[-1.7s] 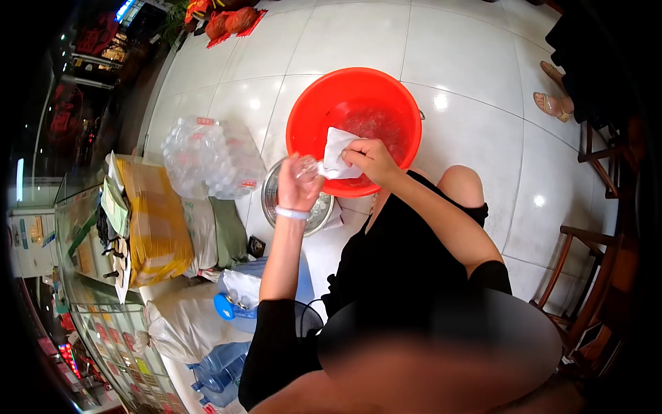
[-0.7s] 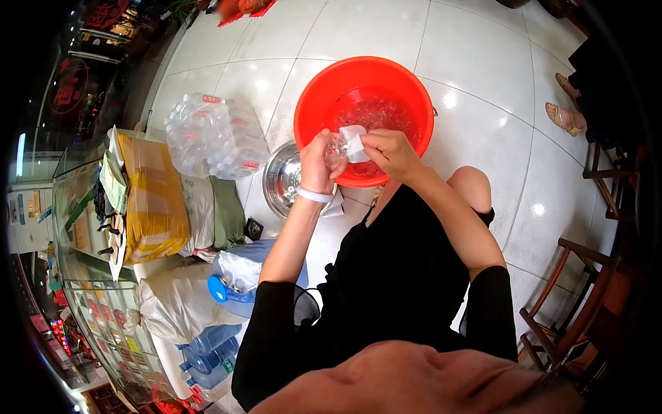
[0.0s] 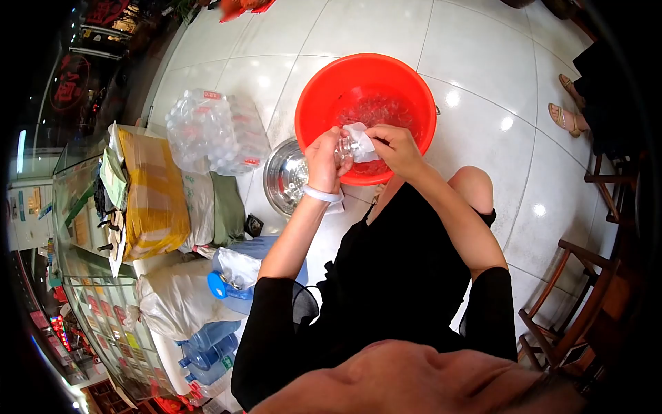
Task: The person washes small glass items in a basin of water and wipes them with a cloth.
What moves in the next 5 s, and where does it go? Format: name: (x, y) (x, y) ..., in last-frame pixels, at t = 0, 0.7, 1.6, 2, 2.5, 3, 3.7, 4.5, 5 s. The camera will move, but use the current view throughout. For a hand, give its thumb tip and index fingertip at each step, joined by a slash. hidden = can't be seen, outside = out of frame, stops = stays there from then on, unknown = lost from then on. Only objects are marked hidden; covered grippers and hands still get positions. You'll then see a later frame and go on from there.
white wiping cloth: (361, 143) (365, 157) (363, 175) (360, 157) (362, 160) (367, 172) (362, 179) (368, 167) (367, 174)
right hand: (370, 142)/(364, 138) (362, 148)/(357, 145) (362, 148)/(361, 152) (370, 143)/(369, 140) (372, 144)/(369, 140) (368, 150)/(363, 150) (364, 149)/(356, 151) (367, 145)/(359, 146) (364, 154)/(360, 152)

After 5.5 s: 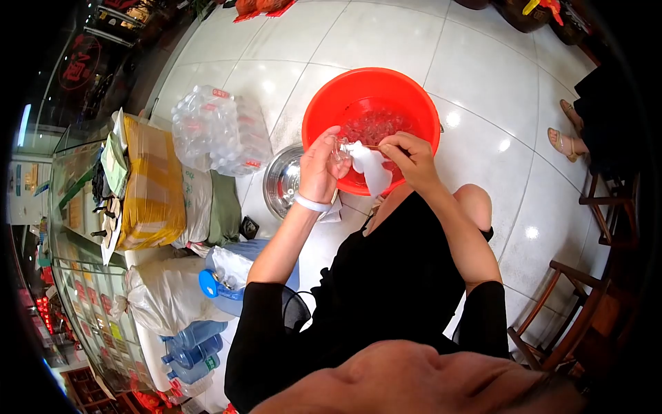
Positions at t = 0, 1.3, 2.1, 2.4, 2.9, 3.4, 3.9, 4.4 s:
small clear glass cup: (341, 149) (353, 161) (349, 157) (348, 163) (349, 157) (347, 165) (351, 155) (350, 163)
white wiping cloth: (371, 168) (368, 180) (371, 189) (367, 192) (367, 184) (361, 192) (371, 181) (372, 185)
left hand: (329, 139)/(341, 131) (344, 148)/(352, 142) (338, 143)/(352, 139) (341, 143)/(356, 151) (339, 148)/(351, 141) (338, 147)/(352, 146) (342, 152)/(350, 141) (339, 147)/(357, 148)
right hand: (383, 149)/(380, 148) (375, 159)/(371, 159) (374, 160)/(367, 161) (371, 168)/(367, 167) (374, 159)/(367, 160) (371, 171)/(367, 169) (376, 155)/(368, 157) (379, 163)/(373, 164)

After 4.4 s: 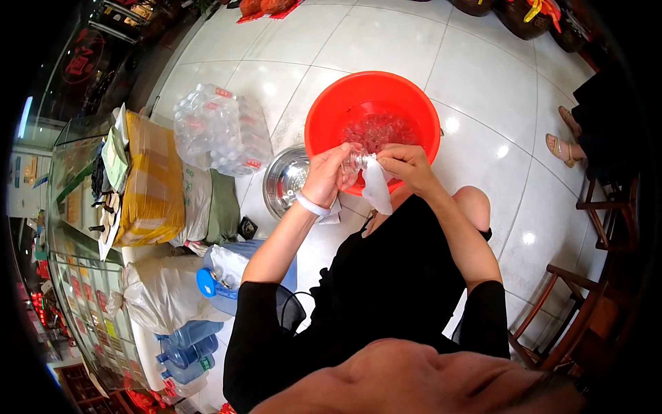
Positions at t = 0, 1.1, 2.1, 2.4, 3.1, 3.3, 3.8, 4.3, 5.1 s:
small clear glass cup: (354, 161) (357, 158) (352, 160) (358, 150) (359, 148) (356, 155) (358, 144) stops
left hand: (344, 146)/(361, 148) (347, 147)/(357, 145) (347, 145)/(361, 157) (348, 155)/(352, 134) (347, 145)/(356, 132) (347, 147)/(359, 146) (355, 153)/(359, 132) (357, 160)/(356, 138) (353, 154)/(354, 133)

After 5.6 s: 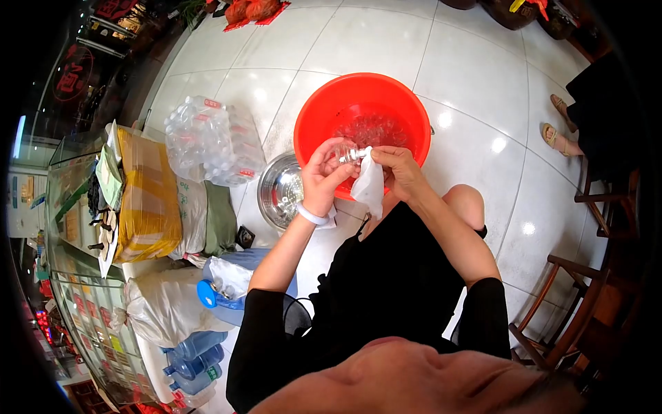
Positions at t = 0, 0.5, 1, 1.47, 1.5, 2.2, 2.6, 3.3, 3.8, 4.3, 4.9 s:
small clear glass cup: (344, 156) (342, 157) (346, 158) (351, 160) (350, 161) (339, 158) (344, 159) (339, 159) (332, 157) (329, 156) (325, 153)
left hand: (349, 165)/(343, 139) (340, 165)/(343, 144) (343, 167)/(345, 145) (336, 159)/(349, 147) (336, 159)/(350, 148) (345, 172)/(335, 142) (343, 165)/(344, 142) (347, 170)/(343, 142) (342, 166)/(333, 140) (335, 165)/(327, 139) (330, 167)/(315, 139)

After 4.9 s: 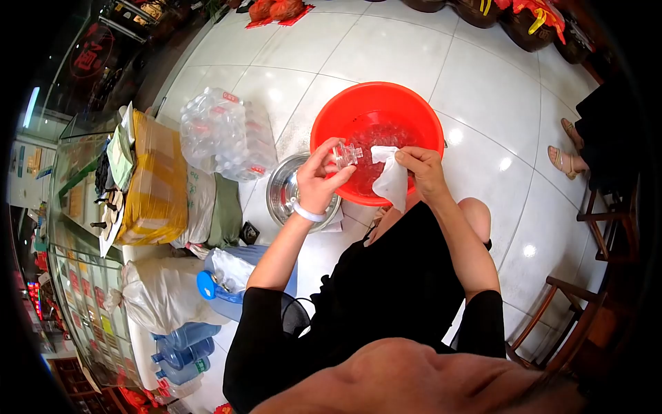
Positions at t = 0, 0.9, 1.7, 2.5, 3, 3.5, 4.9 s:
small clear glass cup: (346, 154) (348, 152) (353, 157) (352, 155) (361, 155) (362, 152) hidden
white wiping cloth: (391, 178) (392, 176) (392, 176) (395, 170) (453, 138) (453, 127) (449, 129)
left hand: (350, 168)/(338, 140) (344, 160)/(342, 146) (335, 145)/(357, 152) (350, 166)/(346, 148) (364, 153)/(363, 146) (368, 160)/(369, 154) (367, 157)/(362, 154)
right hand: (398, 154)/(392, 159) (401, 152)/(394, 155) (400, 151)/(393, 155) (404, 147)/(397, 149) (482, 123)/(470, 120) (479, 117)/(467, 113) (474, 118)/(462, 114)

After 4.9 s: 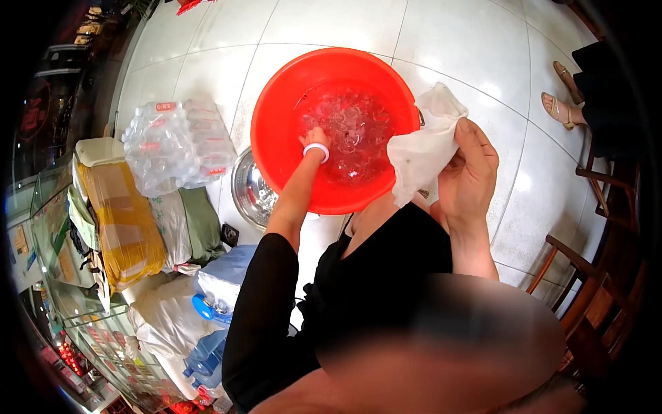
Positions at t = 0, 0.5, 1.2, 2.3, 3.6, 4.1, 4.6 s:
small clear glass cup: hidden (322, 132) (309, 107) (326, 141) (232, 170) (268, 183) (257, 179)
white wiping cloth: (424, 146) (417, 144) (418, 162) (414, 159) (388, 151) (384, 147) (381, 143)
left hand: (327, 138)/(321, 134) (329, 123)/(331, 121) (322, 124)/(316, 108) (331, 143)/(332, 137) (222, 160)/(232, 157) (263, 181)/(267, 178) (248, 180)/(260, 176)
right hand: (467, 124)/(445, 116) (454, 119)/(437, 114) (456, 133)/(438, 125) (451, 132)/(430, 128) (420, 125)/(406, 120) (409, 118)/(398, 117) (404, 113)/(394, 114)

